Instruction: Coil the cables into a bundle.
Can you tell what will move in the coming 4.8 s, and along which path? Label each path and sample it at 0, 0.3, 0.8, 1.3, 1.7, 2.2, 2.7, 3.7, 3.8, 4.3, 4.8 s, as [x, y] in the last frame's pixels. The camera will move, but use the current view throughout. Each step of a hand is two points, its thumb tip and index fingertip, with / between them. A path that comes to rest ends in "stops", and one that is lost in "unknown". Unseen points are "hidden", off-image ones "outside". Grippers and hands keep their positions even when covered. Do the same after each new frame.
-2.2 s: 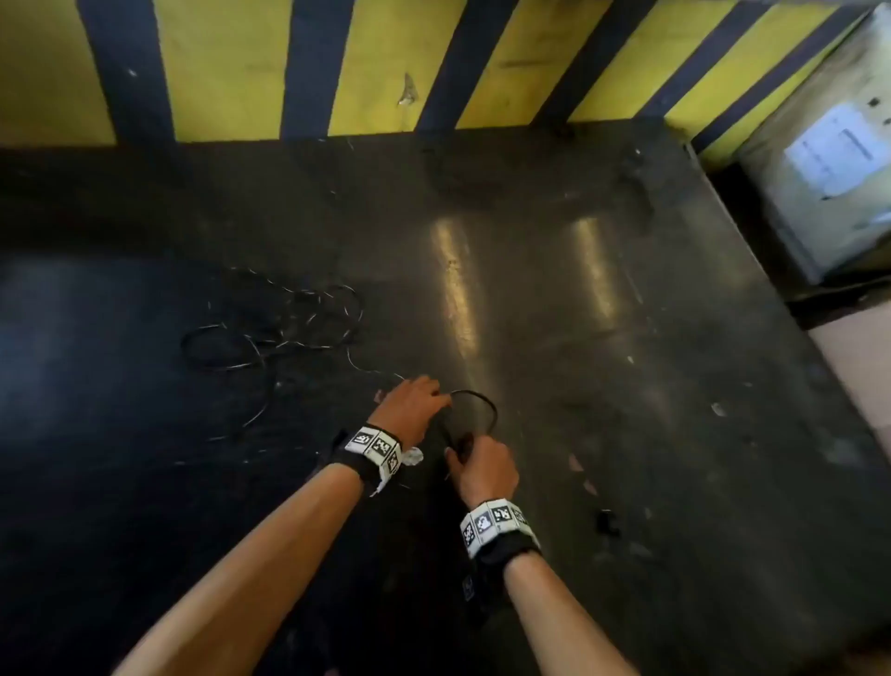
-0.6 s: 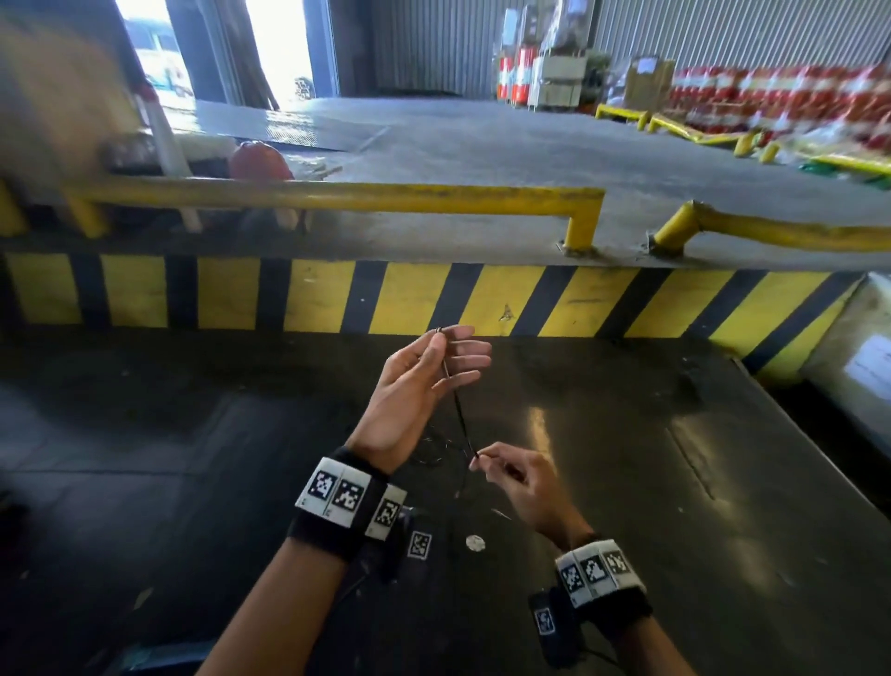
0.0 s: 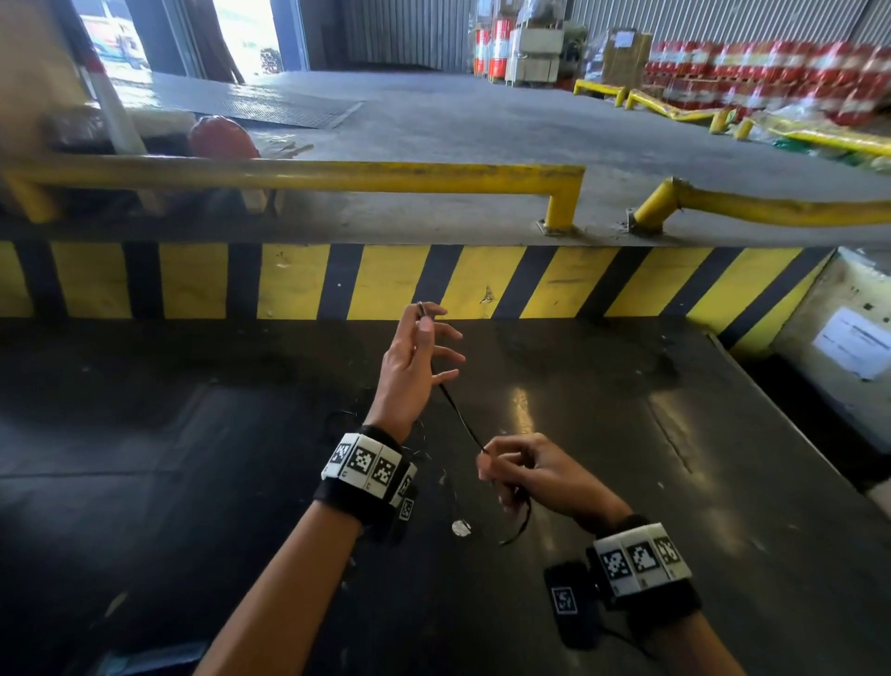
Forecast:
thin black cable: [462, 418] [460, 429] [471, 444] [417, 395] [458, 424] [384, 326] [448, 395] [466, 361] [460, 355] [374, 268] [444, 371]
left hand: [429, 317]/[444, 315] [432, 347]/[444, 349] [462, 421]/[496, 421] [398, 321]/[426, 313] [453, 403]/[482, 401] [348, 274]/[373, 255] [439, 384]/[476, 370] [460, 351]/[489, 340] [453, 340]/[490, 327] [366, 223]/[384, 206] [441, 353]/[472, 348]
right hand: [476, 458]/[481, 478] [474, 467]/[466, 460] [478, 373]/[480, 369] [432, 457]/[430, 497] [462, 348]/[468, 366] [432, 444]/[432, 502] [452, 278]/[469, 318] [469, 258]/[486, 297] [460, 258]/[491, 300] [433, 398]/[443, 435] [474, 251]/[471, 263]

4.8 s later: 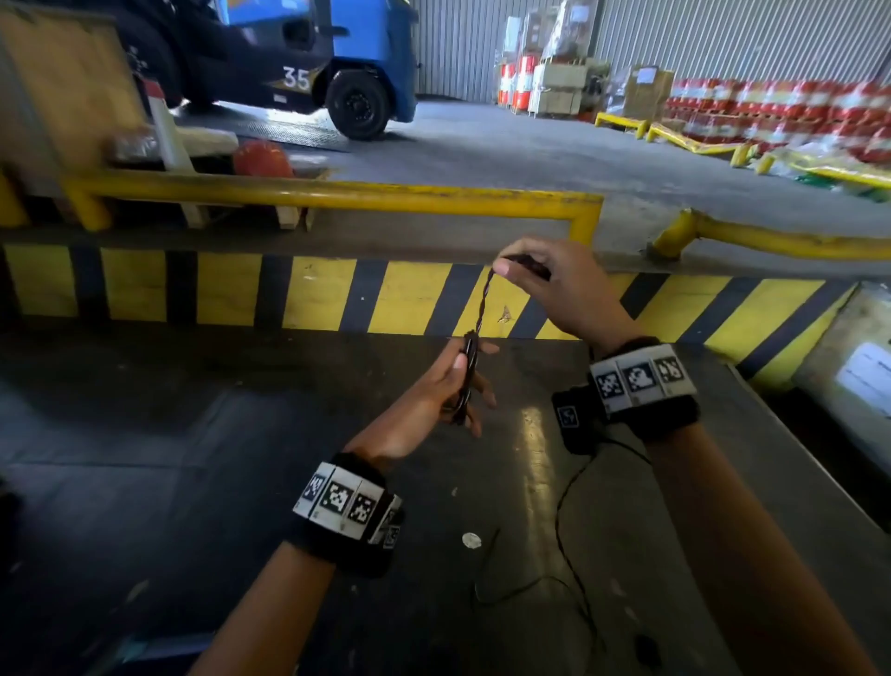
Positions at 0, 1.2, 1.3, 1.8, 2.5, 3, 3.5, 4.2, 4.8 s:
thin black cable: [468, 374] [433, 328] [446, 341] [424, 298] [442, 366] [428, 302] [449, 359] [450, 326] [455, 385]
left hand: [466, 356]/[495, 353] [439, 309]/[458, 304] [448, 323]/[472, 320] [408, 271]/[441, 258] [442, 351]/[470, 347] [418, 285]/[437, 267] [455, 353]/[464, 347] [436, 302]/[467, 288] [458, 373]/[474, 365]
right hand: [500, 264]/[497, 276] [467, 299]/[473, 323] [476, 256]/[483, 283] [436, 354]/[426, 382] [474, 258]/[475, 288] [431, 398]/[429, 432] [472, 340]/[480, 368] [451, 376]/[449, 417] [477, 361]/[488, 393]

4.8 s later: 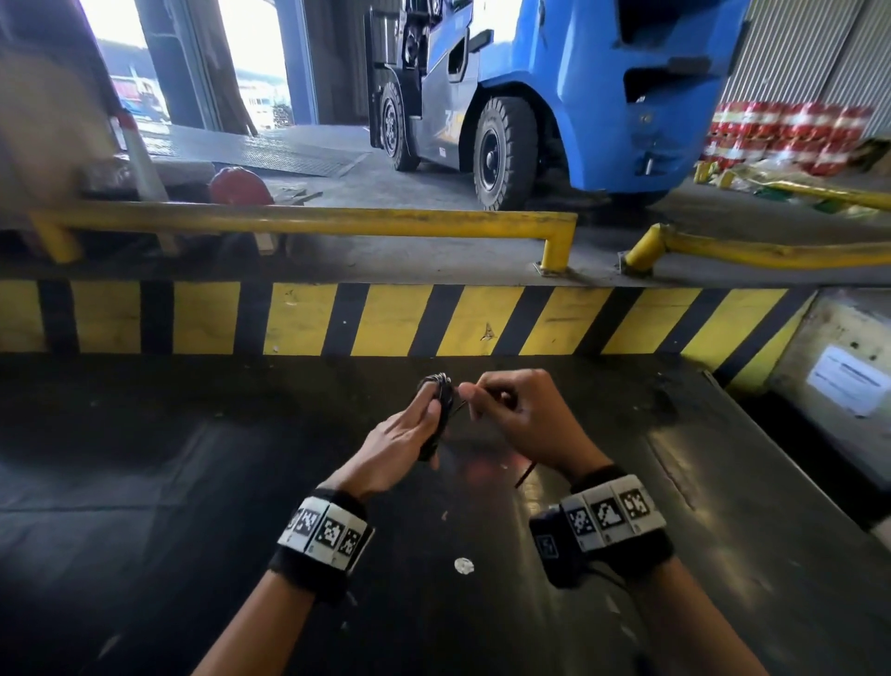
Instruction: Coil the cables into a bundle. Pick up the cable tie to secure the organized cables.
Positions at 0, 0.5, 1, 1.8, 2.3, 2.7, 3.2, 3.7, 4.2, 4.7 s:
thin black cable: [440, 411] [425, 404] [396, 391] [443, 486] [449, 530] [448, 537] [504, 611] outside outside outside
left hand: [443, 399]/[458, 389] [404, 378]/[446, 363] [384, 374]/[401, 353] [438, 461]/[473, 460] [437, 499]/[455, 533] [422, 500]/[438, 541] [490, 569]/[503, 598] [513, 674]/outside [501, 675]/outside [492, 662]/outside
right hand: [461, 387]/[473, 418] [459, 395]/[453, 422] [423, 453]/[424, 469] [433, 506]/[447, 437] [444, 513]/[458, 494] [461, 514]/[453, 483] [514, 579]/[508, 562] outside outside outside

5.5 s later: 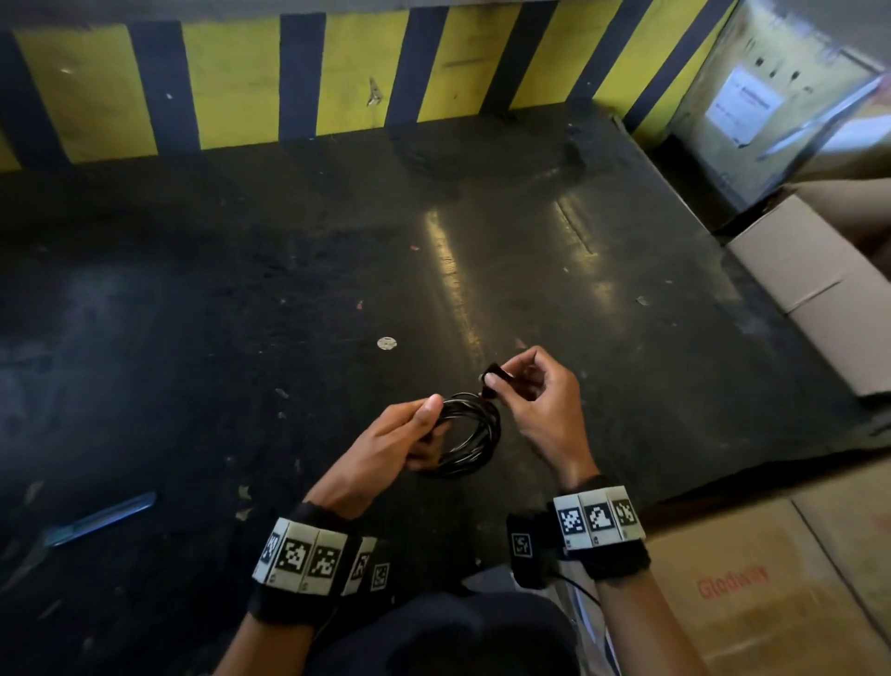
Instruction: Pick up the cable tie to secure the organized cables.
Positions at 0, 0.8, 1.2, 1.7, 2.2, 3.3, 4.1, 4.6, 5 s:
thin black cable: [461, 435] [426, 374] [446, 376] [458, 372] [463, 373] [459, 368] [406, 316] [417, 295] [440, 352]
black cable tie strip: [494, 379] [446, 340] [460, 335] [475, 326] [482, 322] [476, 329] [378, 270] [377, 273] [408, 399]
left hand: [440, 396]/[438, 440] [398, 341]/[403, 377] [429, 348]/[432, 382] [436, 342]/[445, 374] [437, 340]/[443, 375] [432, 338]/[440, 372] [354, 307]/[379, 328] [378, 309]/[416, 308] [398, 313]/[427, 341]
right hand: [489, 376]/[504, 375] [448, 321]/[436, 336] [456, 314]/[449, 324] [453, 368]/[459, 316] [477, 318]/[471, 330] [461, 326]/[468, 344] [433, 344]/[432, 340] [453, 299]/[443, 279] [453, 317]/[432, 294]

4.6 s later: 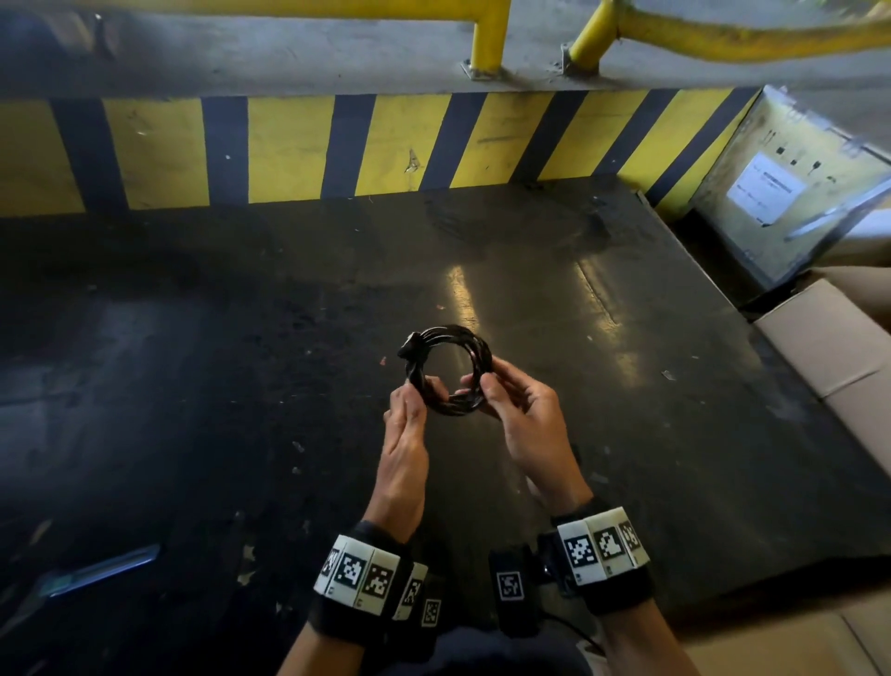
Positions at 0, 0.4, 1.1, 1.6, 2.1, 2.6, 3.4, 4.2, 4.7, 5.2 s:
thin black cable: [450, 371] [470, 433] [485, 450] [464, 482] [458, 481] [453, 482] [485, 492] [480, 482] [480, 483] [487, 486]
black cable tie strip: [412, 347] [434, 480] [476, 504] [447, 526] [444, 525] [440, 527] [468, 544] [464, 534] stops
black cable tie strip: hidden hidden hidden [573, 452] [565, 447] [543, 423] [490, 423] [493, 420] [483, 429] [491, 437]
left hand: [411, 385]/[447, 383] [432, 392]/[457, 419] [477, 416]/[480, 416] [452, 446]/[451, 461] [449, 448]/[448, 463] [440, 449]/[439, 465] [473, 452]/[472, 474] [471, 444]/[473, 463] [468, 439]/[464, 465] [469, 440]/[463, 467]
right hand: [485, 377]/[476, 356] [485, 398]/[465, 372] [509, 425]/[494, 418] [560, 475]/[562, 471] [558, 451]/[559, 443] [544, 427]/[533, 423] [485, 432]/[482, 426] [495, 428]/[492, 427] [492, 482]/[482, 427] [480, 444]/[487, 438]

